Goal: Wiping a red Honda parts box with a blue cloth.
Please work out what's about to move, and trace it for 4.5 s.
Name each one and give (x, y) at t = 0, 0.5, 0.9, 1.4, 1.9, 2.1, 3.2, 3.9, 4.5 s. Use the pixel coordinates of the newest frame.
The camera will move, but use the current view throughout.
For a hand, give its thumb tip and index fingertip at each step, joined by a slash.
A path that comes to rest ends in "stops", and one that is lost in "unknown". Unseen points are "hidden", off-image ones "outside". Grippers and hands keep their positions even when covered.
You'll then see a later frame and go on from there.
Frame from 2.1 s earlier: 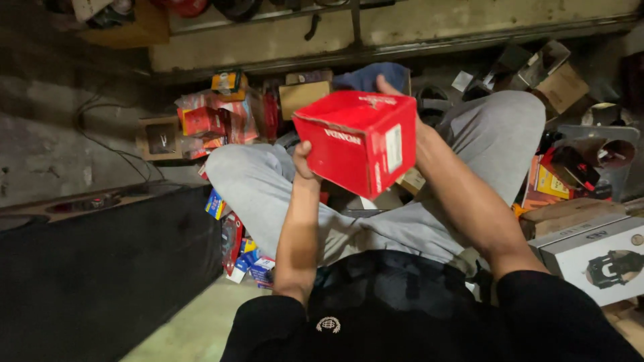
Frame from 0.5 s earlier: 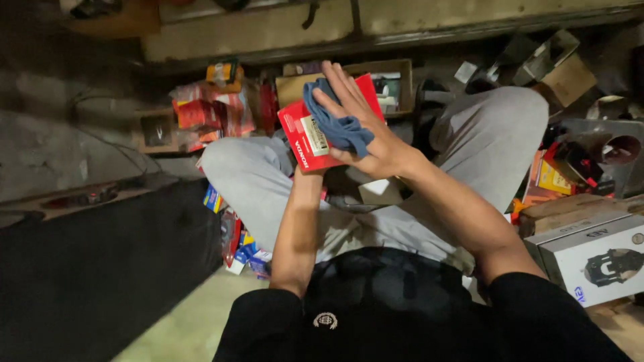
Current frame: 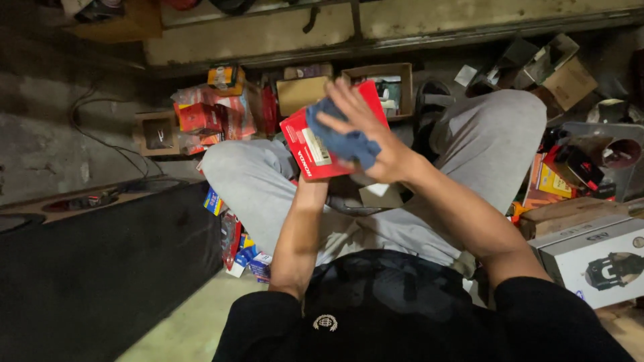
red Honda parts box: (327, 131) (330, 136) (336, 137) (357, 133) (366, 133) (361, 140) (327, 141) (320, 147) (306, 136)
blue cloth: (342, 134) (372, 83) (379, 95) (392, 101) (400, 84) (400, 77) (376, 113) (358, 124) (352, 128)
left hand: (316, 123)/(330, 105) (312, 118)/(326, 96) (308, 116)/(322, 92) (312, 119)/(315, 85) (353, 163)/(317, 95) (345, 177)/(319, 103) (289, 159)/(297, 118) (287, 158)/(296, 126) (278, 155)/(276, 120)
right hand: (336, 165)/(318, 117) (360, 90)/(357, 70) (366, 89)/(356, 102) (382, 108)/(363, 122) (393, 107)/(368, 99) (407, 93)/(379, 94) (380, 147)/(367, 88) (366, 142)/(351, 105) (358, 141)/(351, 111)

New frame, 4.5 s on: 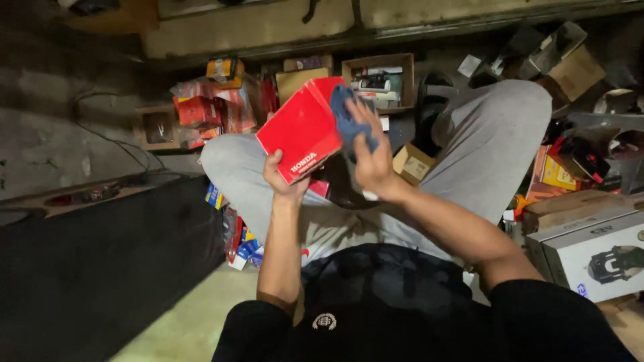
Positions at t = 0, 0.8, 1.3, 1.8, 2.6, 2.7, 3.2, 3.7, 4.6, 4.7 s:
red Honda parts box: (305, 129) (319, 136) (311, 127) (312, 136) (340, 152) (338, 137) (328, 128) (305, 137) (346, 159) (343, 155)
blue cloth: (349, 119) (338, 76) (350, 68) (360, 107) (367, 123) (376, 117) (362, 100) (326, 137) (346, 109) (342, 105)
left hand: (277, 148)/(274, 114) (283, 149)/(287, 119) (279, 145)/(279, 113) (280, 147)/(280, 113) (271, 129)/(299, 116) (265, 131)/(288, 115) (299, 143)/(312, 118) (282, 147)/(294, 116) (320, 158)/(329, 123) (313, 156)/(322, 124)
right hand: (355, 132)/(348, 102) (347, 68)/(330, 54) (355, 73)/(343, 58) (385, 98)/(360, 93) (366, 147)/(348, 127) (369, 136)/(352, 112) (369, 98)/(358, 82) (345, 185)/(322, 150) (362, 126)/(348, 108) (360, 130)/(345, 105)

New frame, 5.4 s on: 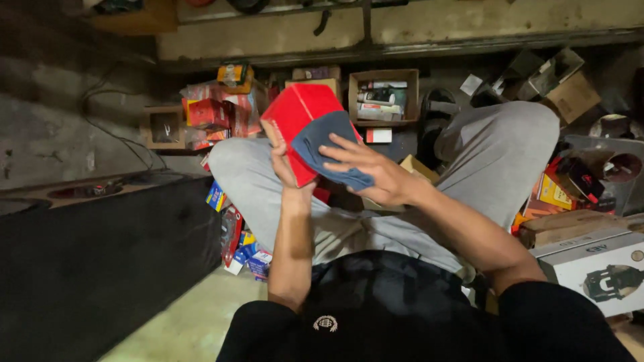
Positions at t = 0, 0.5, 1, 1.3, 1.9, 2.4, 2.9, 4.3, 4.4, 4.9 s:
red Honda parts box: (305, 129) (301, 123) (307, 128) (312, 129) (299, 124) (339, 142) (331, 127) (347, 137) (346, 132) (339, 94)
blue cloth: (330, 148) (328, 146) (329, 137) (344, 105) (345, 127) (346, 91) (351, 87) (379, 94) (386, 90) (399, 83)
left hand: (284, 144)/(275, 106) (284, 146)/(288, 107) (293, 150)/(307, 126) (291, 153)/(298, 121) (286, 147)/(285, 117) (320, 153)/(325, 125) (311, 144)/(326, 118) (324, 140)/(321, 99) (327, 128)/(338, 108) (306, 125)/(316, 102)
right hand: (350, 187)/(327, 163) (348, 182)/(328, 161) (340, 171)/(328, 138) (357, 111)/(343, 92) (349, 145)/(340, 117) (349, 102)/(341, 67) (351, 101)/(347, 66) (376, 97)/(366, 79) (375, 105)/(368, 80) (382, 106)/(399, 59)

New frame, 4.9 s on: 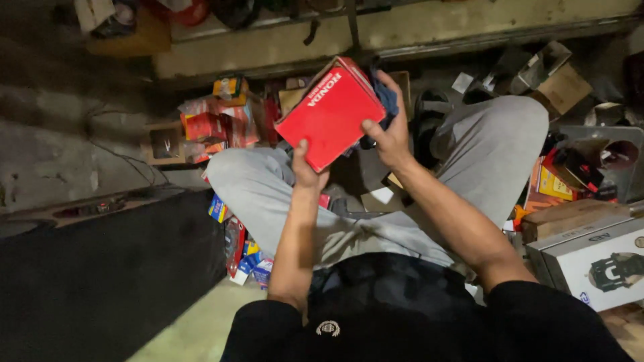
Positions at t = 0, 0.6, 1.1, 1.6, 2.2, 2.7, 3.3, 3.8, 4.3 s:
red Honda parts box: (330, 113) (322, 137) (332, 135) (339, 122) (355, 111) (368, 113) (339, 110) (330, 109) (330, 115)
blue cloth: (384, 99) (348, 104) (372, 94) (392, 82) (396, 114) (405, 106) (367, 59) (355, 70) (333, 67)
left hand: (301, 144)/(310, 122) (296, 152)/(306, 127) (287, 153)/(305, 128) (293, 149)/(315, 121) (307, 133)/(288, 105) (365, 152)/(332, 86) (319, 123)/(342, 110) (305, 125)/(326, 106) (306, 128)/(325, 104)
right hand: (369, 121)/(382, 76) (364, 142)/(352, 98) (385, 98)/(354, 98) (403, 92)/(371, 78) (407, 92)/(369, 84) (417, 83)/(376, 82) (366, 95)/(370, 51) (357, 100)/(357, 57) (347, 91)/(345, 52)

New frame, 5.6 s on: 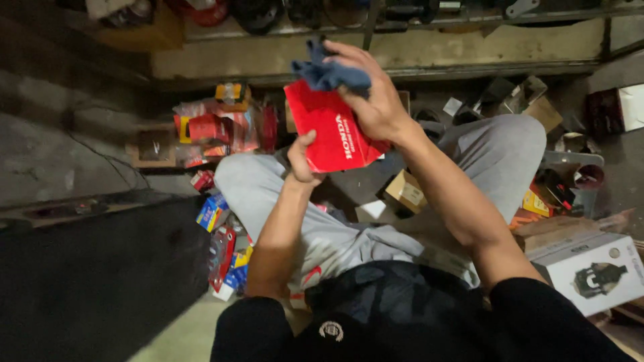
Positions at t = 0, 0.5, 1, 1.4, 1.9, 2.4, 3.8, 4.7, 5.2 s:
red Honda parts box: (334, 125) (310, 101) (322, 96) (343, 91) (375, 106) (366, 113) (362, 122) (328, 107) (337, 97)
blue cloth: (330, 71) (344, 107) (371, 81) (390, 132) (424, 100) (417, 93) (356, 105) (361, 105) (407, 104)
left hand: (312, 130)/(330, 114) (294, 125)/(305, 100) (311, 117)/(306, 91) (349, 122)/(304, 74) (357, 130)/(307, 91) (359, 130)/(329, 92) (326, 119)/(353, 104) (307, 119)/(333, 100) (300, 121)/(321, 95)
right hand: (342, 92)/(329, 64) (355, 130)/(344, 106) (366, 83)/(354, 89) (396, 105)/(370, 109) (419, 90)/(398, 91) (402, 93)/(389, 98) (386, 153)/(349, 111) (363, 132)/(355, 106) (392, 127)/(389, 105)

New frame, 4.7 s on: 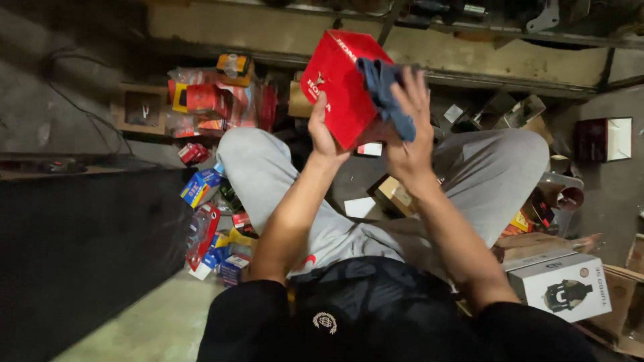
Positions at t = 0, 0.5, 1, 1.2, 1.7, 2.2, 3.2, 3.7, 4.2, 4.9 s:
red Honda parts box: (345, 88) (358, 81) (376, 88) (368, 104) (372, 127) (358, 99) (397, 82) (387, 135) (373, 118) (379, 96)
blue cloth: (386, 94) (426, 102) (433, 86) (424, 93) (410, 69) (422, 89) (466, 90) (445, 109) (440, 99) (450, 86)
left hand: (321, 97)/(351, 83) (315, 97)/(340, 75) (324, 96)/(336, 74) (326, 107)/(358, 95) (350, 129)/(370, 108) (330, 111)/(348, 81) (330, 136)/(338, 84) (354, 122)/(359, 92) (335, 106)/(347, 84) (342, 109)/(360, 97)
right hand: (382, 123)/(381, 92) (407, 122)/(407, 99) (431, 109)/(420, 93) (415, 117)/(420, 89) (421, 87)/(416, 63) (423, 91)/(401, 98) (432, 115)/(445, 96) (437, 121)/(443, 96) (427, 115)/(426, 104) (437, 107)/(453, 87)

